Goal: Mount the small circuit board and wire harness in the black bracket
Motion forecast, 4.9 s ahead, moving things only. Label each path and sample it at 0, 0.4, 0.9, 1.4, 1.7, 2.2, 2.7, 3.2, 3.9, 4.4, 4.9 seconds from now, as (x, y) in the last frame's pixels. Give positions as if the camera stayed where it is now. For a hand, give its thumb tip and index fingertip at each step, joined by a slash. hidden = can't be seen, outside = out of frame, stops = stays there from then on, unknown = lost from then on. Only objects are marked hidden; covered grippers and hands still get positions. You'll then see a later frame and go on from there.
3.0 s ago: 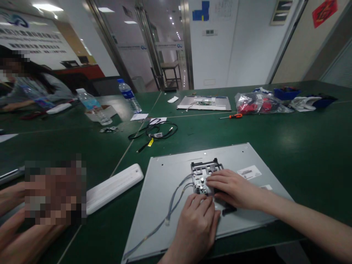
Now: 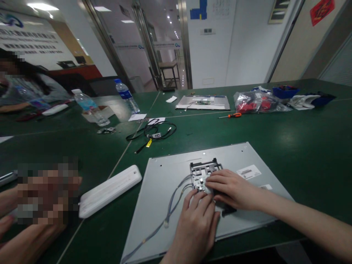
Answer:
left hand: (219, 212)/(220, 207) (219, 212)/(220, 207) (217, 214)/(220, 207) (217, 214)/(220, 207) (217, 213)/(220, 208) (218, 213)/(220, 207) (218, 214)/(220, 208) (218, 214)/(220, 209) (219, 215)/(220, 209) (215, 211)/(220, 206) (212, 206)/(216, 199)

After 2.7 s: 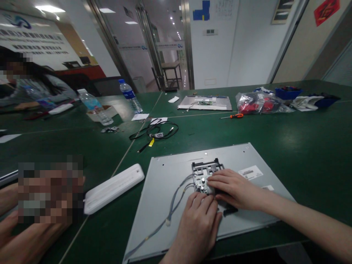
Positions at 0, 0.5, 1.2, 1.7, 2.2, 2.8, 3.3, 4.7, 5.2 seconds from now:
small circuit board with wire harness: (203, 187) (203, 187) (204, 187) (204, 187) (204, 185) (210, 182) (209, 182) (204, 186) (205, 187)
left hand: (220, 213)/(222, 207) (220, 213)/(222, 209) (221, 214)/(222, 208) (217, 210)/(222, 206) (214, 205)/(218, 198) (216, 205)/(219, 199) (215, 205)/(219, 199) (219, 209)/(222, 204) (220, 210)/(223, 205)

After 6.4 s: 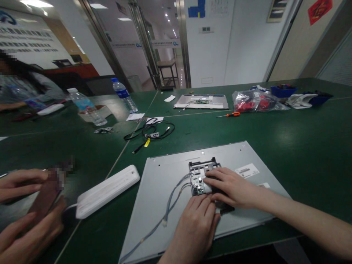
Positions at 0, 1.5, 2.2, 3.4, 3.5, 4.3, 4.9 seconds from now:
small circuit board with wire harness: (200, 187) (201, 186) (206, 186) (209, 185) (208, 185) (211, 182) (211, 182)
flat white ribbon cable: (208, 189) (208, 189) (210, 192) (210, 191) (210, 191) (212, 201) (214, 200)
left hand: (218, 214)/(221, 209) (216, 215)/(222, 210) (205, 202)/(211, 190) (205, 203)/(215, 200) (206, 203)/(215, 201) (205, 204)/(215, 198) (205, 203)/(214, 198)
right hand: (213, 197)/(203, 182) (212, 194)/(204, 183) (214, 195)/(205, 183) (216, 199)/(204, 179) (216, 193)/(206, 176) (215, 203)/(218, 200) (217, 216)/(221, 210)

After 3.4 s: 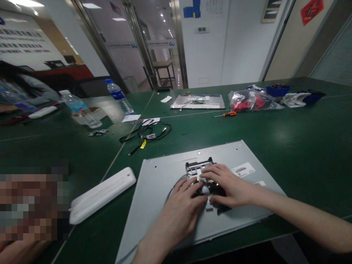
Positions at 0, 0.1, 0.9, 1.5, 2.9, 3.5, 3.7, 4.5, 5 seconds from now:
flat white ribbon cable: (206, 192) (206, 192) (208, 202) (211, 201) (205, 202) stops
left hand: (202, 204)/(211, 201) (202, 205)/(211, 202) (201, 205)/(211, 199) (201, 204)/(211, 199) (198, 203)/(207, 196) (199, 201)/(208, 192) (199, 202)/(208, 192) (201, 203)/(208, 188) (204, 203)/(209, 191)
right hand: (212, 200)/(200, 180) (212, 194)/(202, 177) (212, 204)/(214, 200) (214, 217)/(218, 211) (210, 209)/(213, 203) (210, 203)/(207, 197) (211, 205)/(210, 201) (208, 203)/(205, 194) (210, 202)/(208, 201)

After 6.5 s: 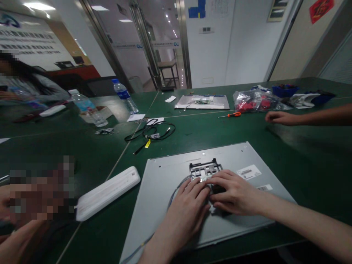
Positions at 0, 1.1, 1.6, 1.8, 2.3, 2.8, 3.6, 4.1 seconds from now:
small circuit board with wire harness: (211, 188) (210, 185) (209, 186) (207, 186) (204, 189) stops
flat white ribbon cable: (211, 206) (212, 206) (214, 208) (214, 209) (210, 193) (210, 197) (216, 210) (216, 210)
left hand: (208, 206)/(215, 193) (207, 205)/(214, 190) (207, 203)/(214, 191) (207, 201)/(212, 197) (214, 213)/(215, 217) (215, 217)/(215, 222) stops
right hand: (216, 205)/(211, 203) (215, 211)/(212, 207) (216, 202)/(211, 196) (215, 204)/(211, 198) (216, 206)/(212, 203) (215, 207)/(205, 192) (215, 204)/(204, 191) (215, 204)/(204, 187)

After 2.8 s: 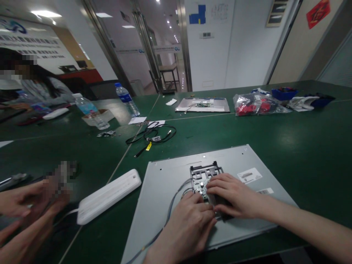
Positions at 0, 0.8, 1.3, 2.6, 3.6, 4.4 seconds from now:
small circuit board with wire harness: (204, 191) (204, 192) (204, 191) (210, 191) stops
flat white ribbon cable: (212, 199) (217, 213) (217, 213) (214, 211) stops
left hand: (216, 220)/(217, 225) (216, 222)/(216, 222) (216, 222)/(217, 223) (212, 208)/(217, 203) (207, 204)/(217, 189) (206, 206)/(215, 197)
right hand: (217, 210)/(206, 195) (217, 207)/(206, 193) (216, 207)/(205, 190) (218, 204)/(207, 188) (217, 200)/(213, 194) (218, 215)/(214, 212)

